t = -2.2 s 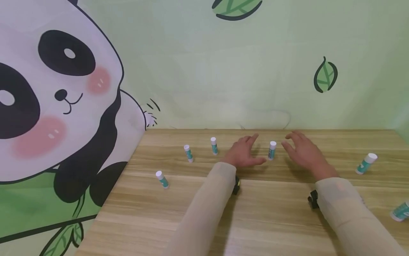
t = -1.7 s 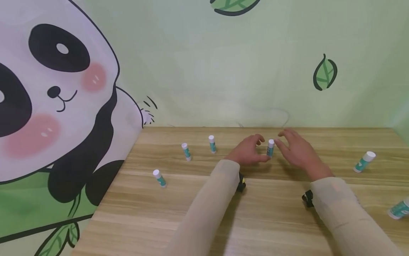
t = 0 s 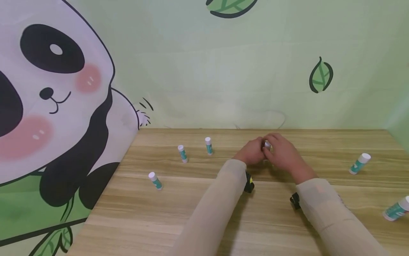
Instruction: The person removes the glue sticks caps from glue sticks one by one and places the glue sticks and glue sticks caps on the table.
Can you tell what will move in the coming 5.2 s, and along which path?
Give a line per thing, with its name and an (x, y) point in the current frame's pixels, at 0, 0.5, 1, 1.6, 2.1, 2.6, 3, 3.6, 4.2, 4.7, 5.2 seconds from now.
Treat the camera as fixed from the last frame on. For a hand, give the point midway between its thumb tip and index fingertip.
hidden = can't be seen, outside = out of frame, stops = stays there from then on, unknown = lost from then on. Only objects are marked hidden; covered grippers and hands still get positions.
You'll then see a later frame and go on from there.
teal and white glue stick: (266, 147) (265, 148) (265, 148) (266, 148) (264, 149) (263, 151) (260, 154) (257, 156) (256, 160) (255, 164) (255, 168)
small white glue stick cap: (267, 144) (267, 145) (269, 144) (270, 144) (268, 144) (268, 147) (264, 150) (262, 151) (260, 155) (260, 159) (260, 164)
left hand: (261, 147) (260, 147) (260, 148) (260, 148) (259, 149) (259, 152) (256, 154) (254, 155) (254, 158) (253, 161) (253, 167)
right hand: (257, 142) (259, 142) (261, 141) (262, 140) (260, 141) (258, 143) (255, 146) (252, 148) (251, 153) (250, 155) (249, 160)

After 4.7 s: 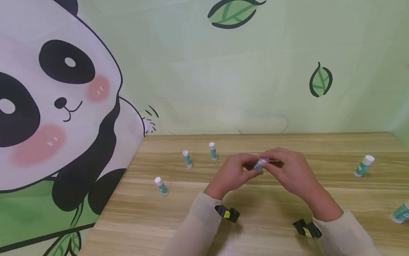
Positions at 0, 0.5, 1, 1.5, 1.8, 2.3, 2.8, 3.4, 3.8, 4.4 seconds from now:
teal and white glue stick: (258, 166) (258, 171) (259, 177) (257, 183) (257, 187) (256, 189) (254, 187) (253, 186) stops
small white glue stick cap: (263, 162) (263, 167) (263, 173) (262, 177) (262, 179) (262, 181) (267, 174) (270, 171) (270, 174) (269, 179)
left hand: (256, 165) (256, 170) (256, 176) (255, 181) (254, 183) (254, 185) (252, 184) (250, 183) stops
right hand: (253, 158) (252, 163) (252, 169) (252, 173) (252, 175) (253, 178) (258, 172) (259, 167) (260, 170) (258, 176)

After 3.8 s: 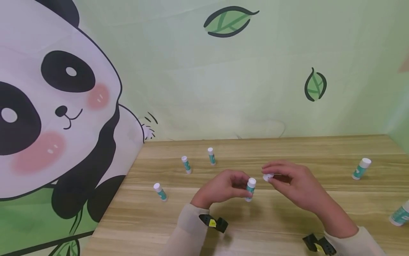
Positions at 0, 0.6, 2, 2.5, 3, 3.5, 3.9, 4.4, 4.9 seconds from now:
teal and white glue stick: (251, 189) (249, 190) (247, 196) (247, 198) (248, 201) (248, 202) stops
small white glue stick cap: (268, 177) (266, 183) (263, 197) (264, 199) (264, 202) (263, 205) (263, 207) stops
left hand: (247, 186) (247, 186) (244, 194) (244, 195) (244, 198) (244, 199) stops
right hand: (258, 173) (256, 179) (253, 193) (254, 195) (253, 198) (253, 201) (254, 202) (254, 204) (255, 207)

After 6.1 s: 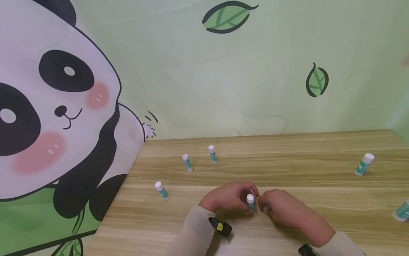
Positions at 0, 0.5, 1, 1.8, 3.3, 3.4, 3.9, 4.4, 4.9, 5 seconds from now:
left hand: (249, 199) (251, 197) (252, 194) (245, 182) (221, 180) (220, 181) (216, 182) (210, 183) (203, 178) (203, 178)
right hand: (257, 203) (256, 206) (253, 196) (246, 186) (229, 183) (229, 184) (225, 184) (220, 186) (217, 187) (217, 187)

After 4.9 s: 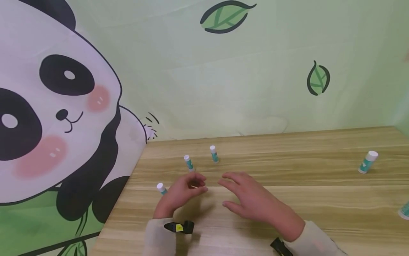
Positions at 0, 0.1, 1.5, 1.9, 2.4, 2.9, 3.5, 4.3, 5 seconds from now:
left hand: (205, 179) (204, 178) (178, 168) (169, 167) (163, 167) (160, 169) (167, 175) (172, 181) (171, 187)
right hand: (218, 187) (218, 187) (210, 190) (209, 190) (206, 190) (204, 191) (203, 191) (198, 189) (199, 190)

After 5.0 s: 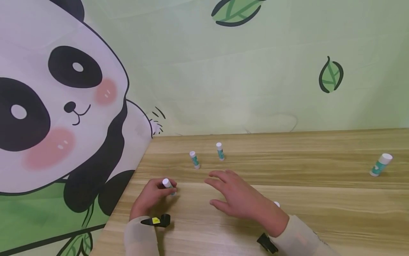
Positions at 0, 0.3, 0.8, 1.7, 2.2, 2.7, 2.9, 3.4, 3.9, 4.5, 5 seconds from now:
teal and white glue stick: (169, 187) (171, 187) (172, 185) (184, 183) (192, 186) (198, 187) (199, 187) (202, 188) (206, 190) (210, 191) (212, 191)
left hand: (176, 183) (177, 183) (176, 179) (188, 177) (196, 180) (201, 182) (202, 183) (205, 184) (209, 185) (213, 186) (215, 187)
right hand: (205, 186) (206, 186) (206, 186) (208, 183) (208, 183) (209, 183) (209, 183) (208, 183) (207, 184) (210, 183) (213, 182)

